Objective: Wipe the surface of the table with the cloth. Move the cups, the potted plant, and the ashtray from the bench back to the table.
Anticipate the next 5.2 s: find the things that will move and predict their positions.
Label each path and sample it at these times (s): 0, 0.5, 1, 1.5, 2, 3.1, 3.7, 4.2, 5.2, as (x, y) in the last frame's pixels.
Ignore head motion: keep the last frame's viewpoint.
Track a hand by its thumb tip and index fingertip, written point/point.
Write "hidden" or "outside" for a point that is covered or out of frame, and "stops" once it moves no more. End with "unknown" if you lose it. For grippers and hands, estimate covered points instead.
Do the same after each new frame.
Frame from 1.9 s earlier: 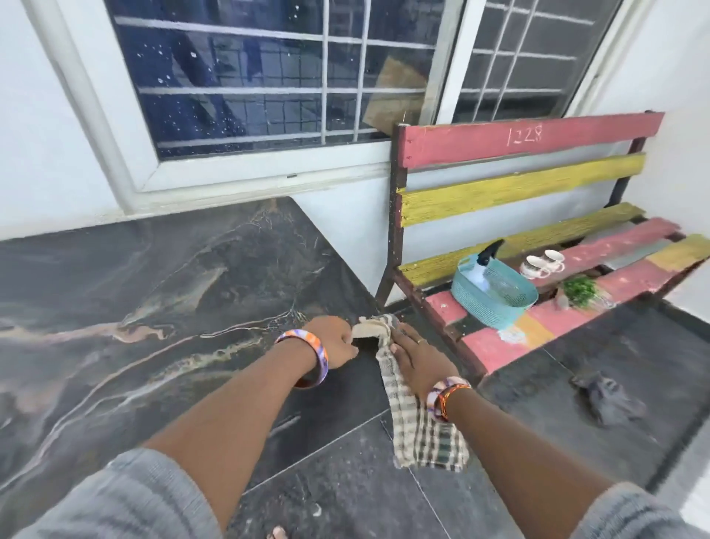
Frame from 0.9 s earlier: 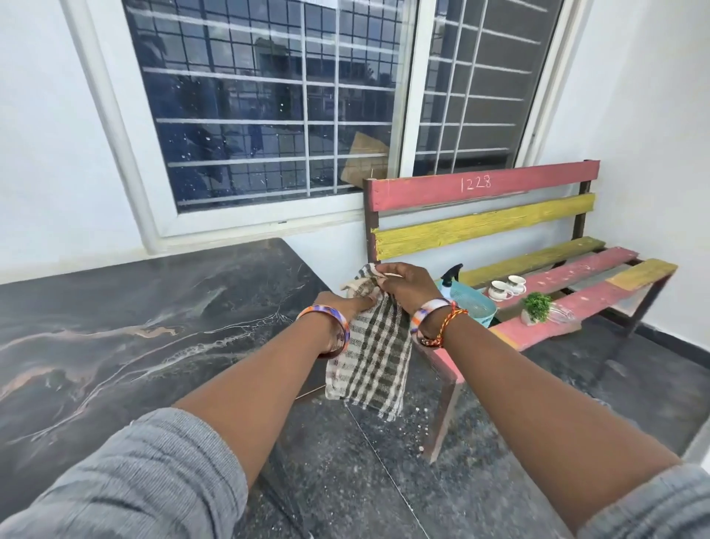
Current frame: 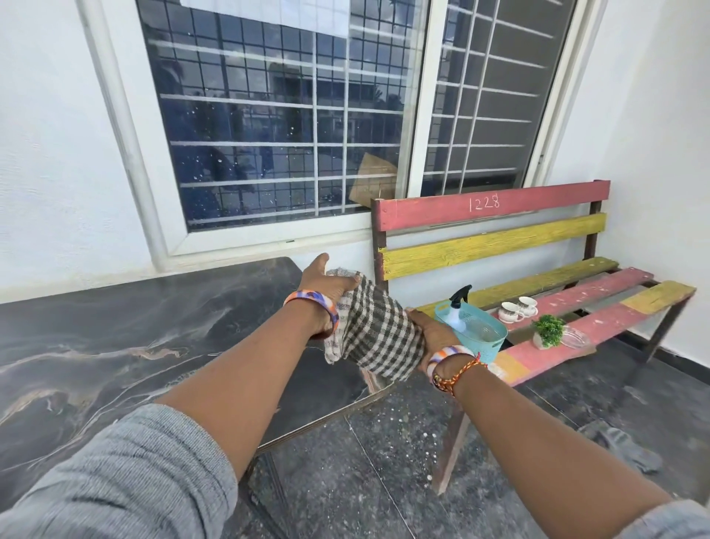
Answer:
checkered cloth: (374, 328) (378, 301) (418, 281) (459, 250) (479, 308) (467, 352) (480, 351) (483, 346) (483, 346)
white cup: (510, 312) (510, 312) (510, 312) (510, 312) (510, 312) (510, 312) (510, 312) (508, 310) (505, 284)
white cup: (527, 306) (527, 306) (527, 306) (527, 306) (527, 306) (527, 306) (527, 306) (525, 305) (513, 289)
left hand: (359, 280)/(331, 257) (351, 284)/(345, 257) (389, 251)/(368, 253) (436, 226)/(429, 222) (462, 290)/(449, 298) (472, 344)/(467, 350) (485, 323)/(479, 330) (518, 299)/(508, 299) (520, 273)/(506, 263)
right hand: (393, 309)/(396, 321) (417, 289)/(421, 275) (457, 260)/(462, 259) (477, 245)/(481, 230) (498, 286)/(494, 276) (487, 341)/(487, 349) (493, 321)/(488, 326) (539, 297)/(530, 294) (514, 278)/(518, 271)

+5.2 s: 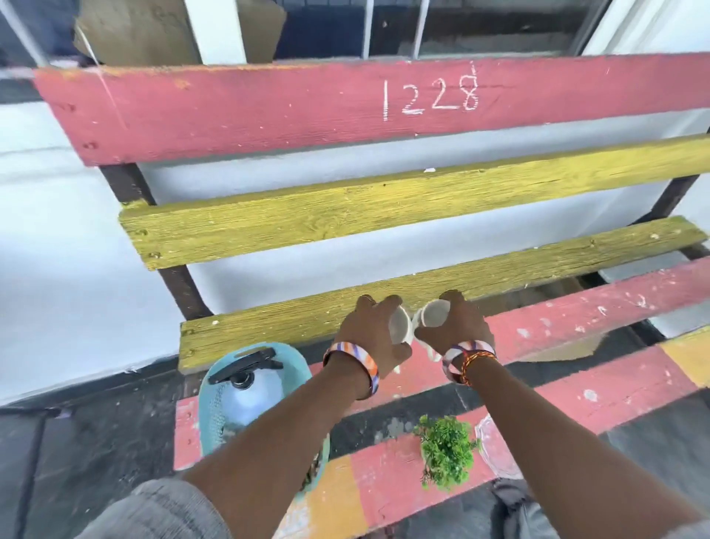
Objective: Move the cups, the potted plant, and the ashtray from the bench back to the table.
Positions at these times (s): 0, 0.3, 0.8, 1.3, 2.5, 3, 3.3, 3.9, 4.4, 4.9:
white cup: (398, 327) (144, 374) outside outside outside outside outside outside outside outside
white cup: (433, 321) (313, 300) outside outside outside outside outside outside outside outside
left hand: (409, 342)/(400, 295) (157, 412)/(124, 333) unknown
right hand: (411, 329)/(441, 302) (258, 323)/(328, 276) outside outside outside outside outside outside outside unknown

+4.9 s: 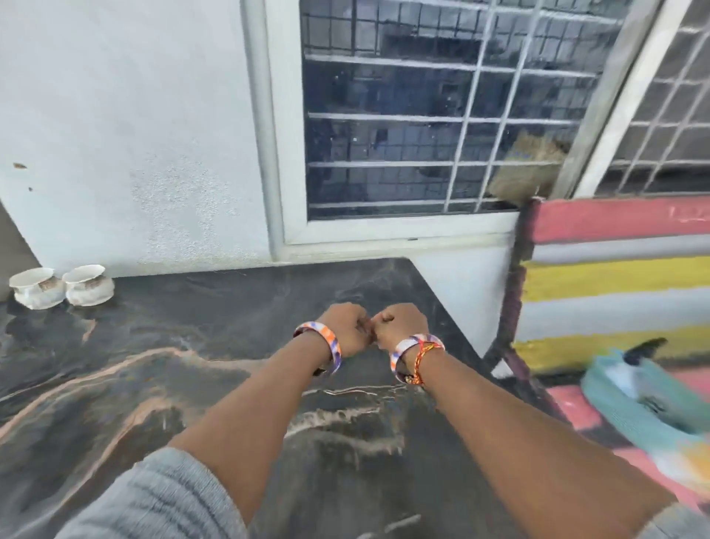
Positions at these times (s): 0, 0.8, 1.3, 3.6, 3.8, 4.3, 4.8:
small green potted plant: hidden outside outside outside outside (653, 352) (496, 309)
clear glass ashtray: hidden outside outside outside outside (699, 375) (528, 328)
left hand: (371, 331)/(364, 332) outside/(690, 376) outside outside outside (678, 386)/(632, 356) (516, 334)/(520, 331)
right hand: (379, 327)/(368, 338) outside/(705, 377) outside outside outside (709, 377)/outside (549, 327)/(545, 332)

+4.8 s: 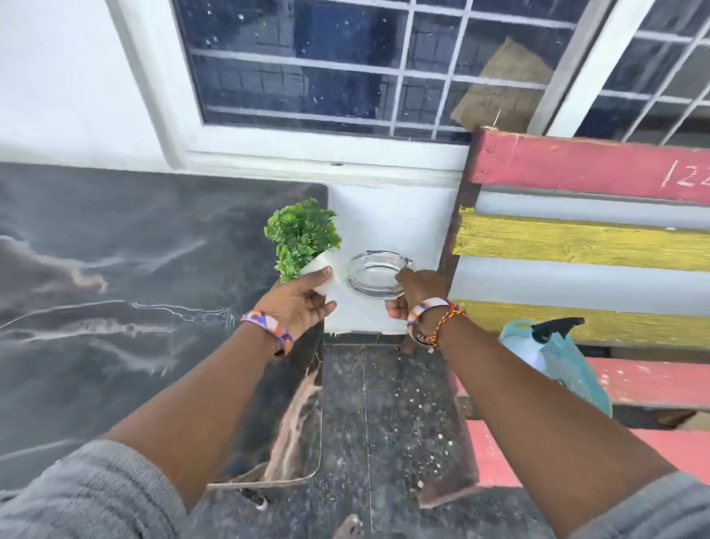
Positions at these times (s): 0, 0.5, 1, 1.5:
small green potted plant: (303, 241) (208, 182) (200, 168) (202, 172)
clear glass ashtray: (378, 275) (301, 222) (273, 197) (270, 199)
left hand: (331, 275)/(330, 272) (240, 201)/(222, 204) (216, 189)/(200, 182) (216, 189)/(196, 183)
right hand: (399, 276)/(395, 281) (318, 224)/(317, 226) (294, 195)/(293, 204) (285, 191)/(293, 197)

